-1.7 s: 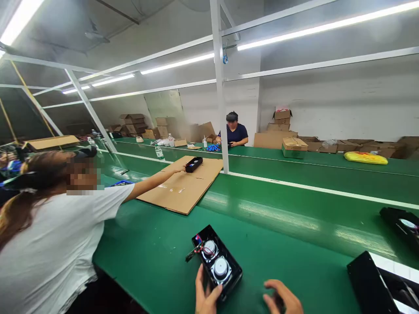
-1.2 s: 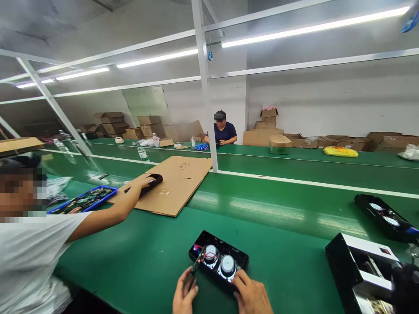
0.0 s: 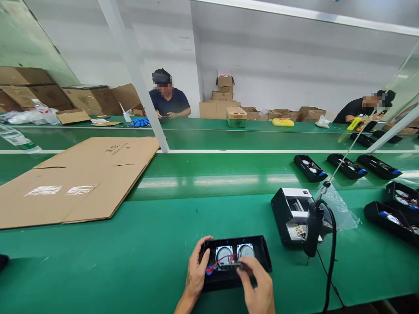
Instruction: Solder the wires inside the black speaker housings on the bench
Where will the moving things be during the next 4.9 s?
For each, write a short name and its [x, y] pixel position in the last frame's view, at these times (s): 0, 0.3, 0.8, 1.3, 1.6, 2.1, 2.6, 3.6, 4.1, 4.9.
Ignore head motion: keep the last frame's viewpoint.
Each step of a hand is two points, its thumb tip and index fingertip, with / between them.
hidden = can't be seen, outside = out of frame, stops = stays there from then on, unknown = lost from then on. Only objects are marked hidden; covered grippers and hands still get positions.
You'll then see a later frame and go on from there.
left hand: [209, 247]/[210, 239] [209, 248]/[210, 239] [221, 288]/[220, 272] [212, 278]/[223, 273] [213, 280]/[222, 275] [212, 272]/[213, 267] [214, 265]/[219, 260] [218, 260]/[224, 266] [219, 277]/[222, 263] [215, 276]/[224, 271]
right hand: [239, 270]/[235, 264] [241, 250]/[238, 245] [233, 268]/[228, 275] unknown

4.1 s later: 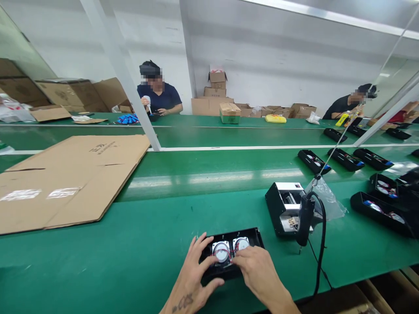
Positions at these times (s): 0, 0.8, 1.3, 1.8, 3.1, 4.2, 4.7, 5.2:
black speaker housing: [232, 254] [232, 254] [232, 253] [232, 254] [232, 239] [233, 253] [231, 250] [236, 245]
black corded electric screwdriver: [305, 220] [305, 220] [305, 220] [305, 220] [305, 220] [305, 220] [304, 216] [360, 227]
left hand: [216, 271]/[219, 258] [212, 271]/[221, 265] [216, 274]/[223, 267] [218, 275]/[222, 270] [226, 255]/[220, 238] [221, 275]/[220, 272] [224, 275]/[221, 265] [229, 264]/[226, 263]
right hand: [238, 261]/[231, 269] [245, 272]/[232, 262] [255, 261]/[240, 254] [252, 266]/[237, 261] [224, 252]/[221, 238] [294, 226]/[304, 218] [295, 219]/[302, 212] [333, 212]/[340, 214]

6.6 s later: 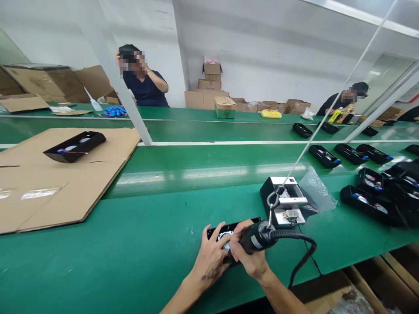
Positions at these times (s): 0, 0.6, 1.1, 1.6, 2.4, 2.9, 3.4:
black corded electric screwdriver: [253, 239] [254, 243] [248, 249] [306, 238] [338, 223] [315, 215] [309, 201]
left hand: [233, 258]/[234, 252] [232, 255]/[236, 247] [234, 255]/[238, 245] [225, 261]/[223, 258] [237, 254]/[239, 255] [240, 253]/[240, 256] [241, 254]/[240, 256]
right hand: [230, 243]/[235, 235] [229, 246]/[234, 239] [225, 253]/[230, 249] [290, 217]/[294, 218] [316, 210]/[318, 207] [301, 209]/[307, 208] [293, 200]/[299, 201]

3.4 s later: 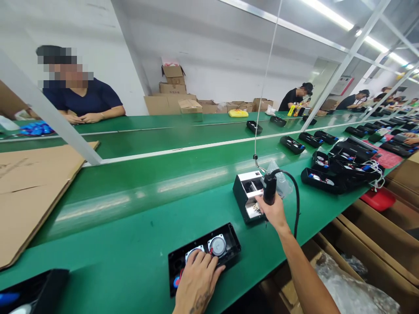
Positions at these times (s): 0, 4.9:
black speaker housing: [204, 256] [167, 175]
black speaker housing: [31, 294] [178, 277]
black corded electric screwdriver: [269, 193] [264, 210]
left hand: [218, 262]/[216, 265] [122, 303]/[132, 297]
right hand: [256, 195]/[263, 194] [225, 258]/[217, 268]

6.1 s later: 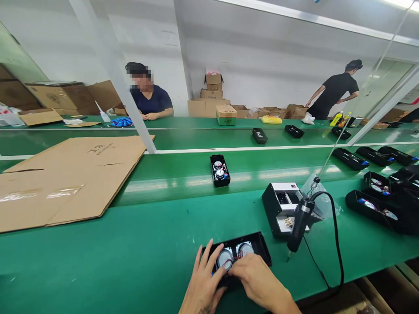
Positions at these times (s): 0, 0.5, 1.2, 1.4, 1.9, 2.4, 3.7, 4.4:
black speaker housing: [237, 259] [236, 257] [235, 246] [235, 244] [235, 244] [234, 244] [234, 256] [238, 252]
black corded electric screwdriver: [300, 225] [300, 225] [300, 225] [300, 225] [300, 225] [300, 225] [311, 232] [307, 224]
left hand: [218, 280]/[225, 269] [227, 280]/[227, 268] [227, 266]/[218, 254] [229, 264]/[215, 254] [228, 265]/[214, 256] [229, 263]/[214, 252] [231, 284]/[224, 277] [227, 270]/[228, 269]

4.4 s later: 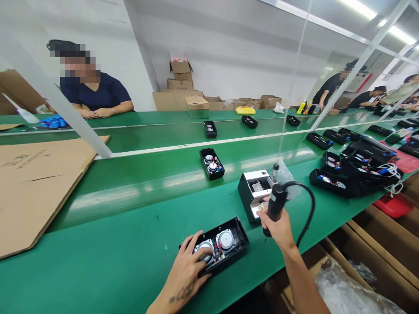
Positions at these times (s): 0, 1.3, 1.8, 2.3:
black corded electric screwdriver: [274, 208] hidden hidden [277, 189]
left hand: [205, 270]/[205, 269] [213, 275]/[207, 270] [207, 266]/[205, 269] [206, 262]/[206, 265]

